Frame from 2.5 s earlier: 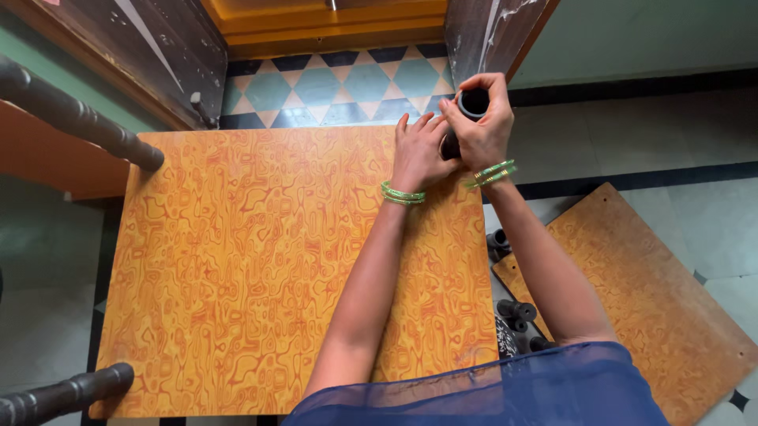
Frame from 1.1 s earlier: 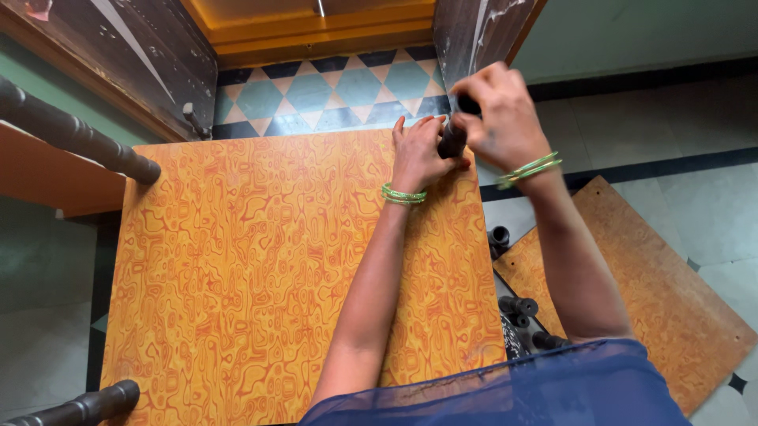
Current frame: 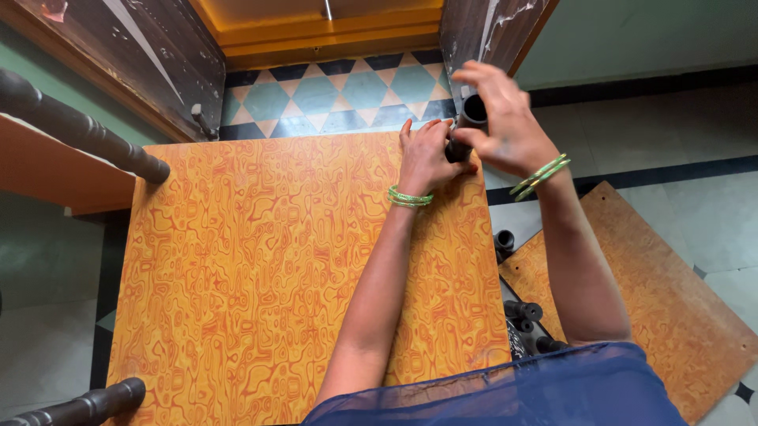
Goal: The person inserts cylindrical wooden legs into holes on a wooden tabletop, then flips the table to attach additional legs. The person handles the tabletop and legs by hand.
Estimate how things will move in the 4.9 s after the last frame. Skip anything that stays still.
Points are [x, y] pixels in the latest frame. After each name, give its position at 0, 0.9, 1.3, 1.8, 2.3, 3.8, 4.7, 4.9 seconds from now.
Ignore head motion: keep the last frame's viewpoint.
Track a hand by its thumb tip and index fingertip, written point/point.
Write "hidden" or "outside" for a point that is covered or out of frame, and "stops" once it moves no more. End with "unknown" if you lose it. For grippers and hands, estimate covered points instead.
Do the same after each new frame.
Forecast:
left hand: [473, 168]/[450, 121] [474, 171]/[451, 133] [473, 171]/[451, 135] [473, 166]/[452, 128] [474, 165]/[454, 124] [466, 156]/[456, 114] [459, 151]/[465, 115] [467, 162]/[458, 116]
right hand: [458, 137]/[460, 86] [465, 122]/[491, 88] [458, 122]/[487, 93] [463, 139]/[464, 91] [474, 130]/[462, 121] [469, 111]/[466, 96] [466, 123]/[471, 88] [489, 115]/[465, 89]

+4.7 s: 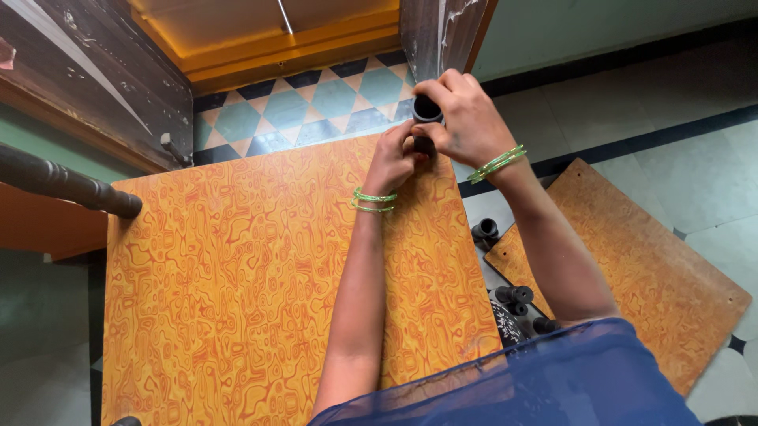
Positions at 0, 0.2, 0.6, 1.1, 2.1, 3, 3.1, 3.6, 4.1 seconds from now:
black leg segment with open end: [425, 123] [431, 130] [452, 130] [489, 200] [507, 252] [502, 288] [502, 288] hidden hidden
left hand: [425, 156]/[426, 121] [434, 166]/[420, 123] [437, 157]/[429, 122] [463, 178]/[463, 161] [456, 226]/[441, 190] [407, 204]/[397, 182] [394, 204]/[388, 181] [386, 211]/[384, 182] [413, 225]/[411, 194]
right hand: [422, 130]/[422, 96] [443, 120]/[416, 98] [491, 108]/[491, 93] [469, 196]/[480, 155] [505, 258]/[508, 237] [464, 210]/[463, 191] [426, 224]/[426, 199] [405, 242]/[403, 201] [403, 252]/[414, 228]

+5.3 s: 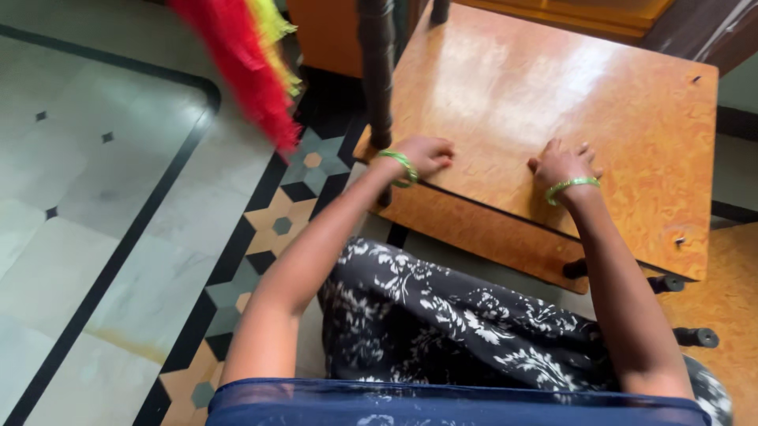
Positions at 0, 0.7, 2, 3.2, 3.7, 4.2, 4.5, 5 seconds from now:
black leg segment with flat cap: [374, 18] [374, 18] [361, 29] [358, 28] [360, 30] [369, 38] [365, 47] [467, 48]
left hand: [452, 166]/[452, 159] [367, 130]/[373, 125] [404, 96]/[385, 82] [400, 103]/[379, 83] [402, 100]/[381, 84] [400, 99]/[378, 80] [397, 99]/[374, 90] [456, 101]/[430, 66]
right hand: [532, 159]/[560, 142] [513, 150]/[537, 137] [355, 75]/[352, 29] [358, 87]/[370, 22] [359, 97]/[377, 26] [361, 94]/[367, 49] [365, 92]/[356, 34] [476, 64]/[477, 41]

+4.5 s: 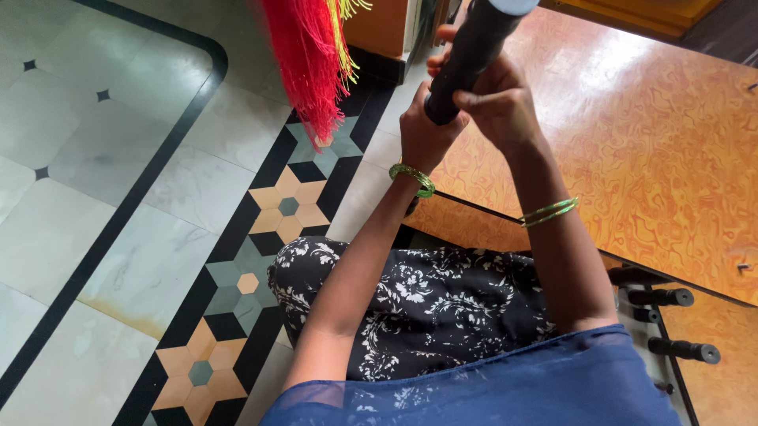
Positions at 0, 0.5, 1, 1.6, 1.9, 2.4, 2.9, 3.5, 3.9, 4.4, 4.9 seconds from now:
black leg segment with flat cap: [471, 57] [577, 67] [738, 159] outside [670, 323] [667, 325] [665, 324] stops
left hand: [467, 106]/[443, 93] [548, 121]/[534, 82] [674, 195]/[715, 136] [697, 244]/[714, 214] [701, 240]/[716, 212] [704, 239]/[717, 213] [647, 160]/[645, 158] [460, 94]/[436, 63] [461, 96]/[448, 82] [462, 98]/[446, 68] [468, 94]/[449, 69]
right hand: [450, 102]/[449, 35] [575, 81]/[578, 54] outside outside [654, 319]/[674, 319] [641, 316]/[670, 319] outside [438, 81]/[464, 59] [428, 83]/[467, 67] [440, 90]/[461, 68] [449, 86]/[441, 42]

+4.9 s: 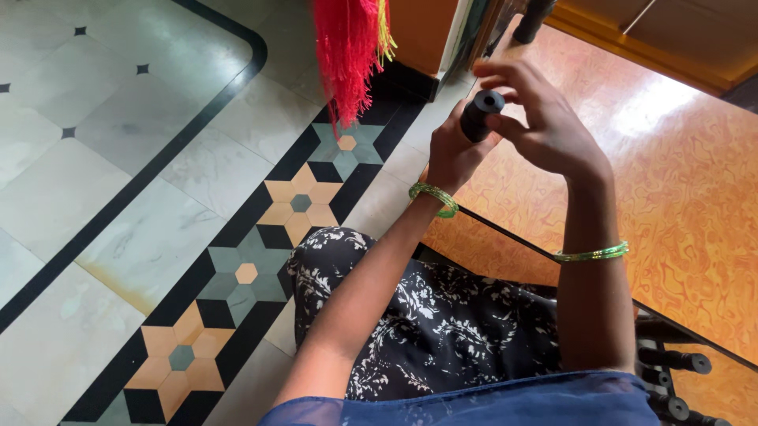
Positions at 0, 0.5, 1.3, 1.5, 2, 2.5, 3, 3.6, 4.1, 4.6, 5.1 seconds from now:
short black leg connector: [483, 111] [483, 109] [485, 106] [487, 102] [486, 103] [487, 104] [743, 129] outside [631, 407] [631, 404] hidden
left hand: [496, 131]/[480, 102] [497, 133]/[481, 106] [495, 131]/[476, 106] [496, 133]/[481, 112] [500, 131]/[477, 116] [494, 133]/[477, 115] [549, 146]/[552, 118] [664, 258]/[671, 230] [681, 263]/[686, 236] [682, 261]/[684, 236] [524, 140]/[524, 126]
right hand: [479, 123]/[478, 77] [470, 123]/[491, 84] [474, 119]/[489, 76] [473, 125]/[491, 71] [475, 124]/[493, 68] [476, 125]/[492, 72] [716, 114]/[729, 107] outside [613, 400]/[628, 407] outside [651, 192]/[676, 179]

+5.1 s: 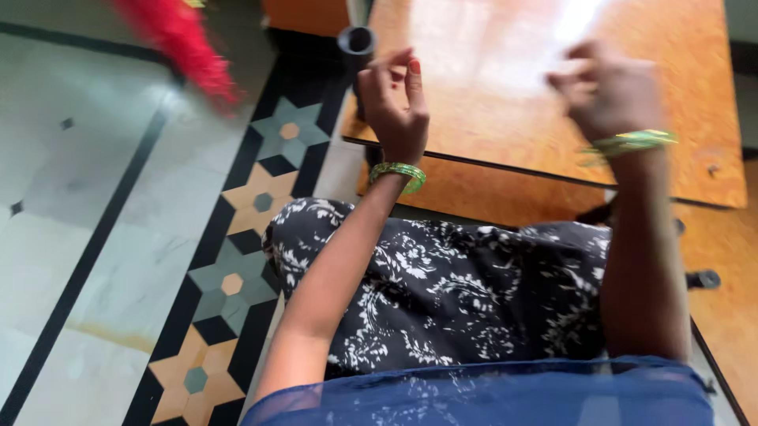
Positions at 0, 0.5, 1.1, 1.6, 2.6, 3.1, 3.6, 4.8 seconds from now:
black ridged leg segment with open end: [359, 71] [374, 75] [378, 78] [376, 83] [377, 82] [376, 81] [383, 81] [384, 75]
left hand: [416, 68]/[410, 54] [397, 125]/[368, 85] [400, 130]/[370, 86] stops
right hand: [549, 78]/[569, 57] [346, 67]/[373, 34] [360, 73]/[364, 35] [358, 69]/[392, 39] [365, 64]/[371, 34] [364, 80]/[356, 22] [377, 69]/[380, 33] [378, 73]/[368, 35]

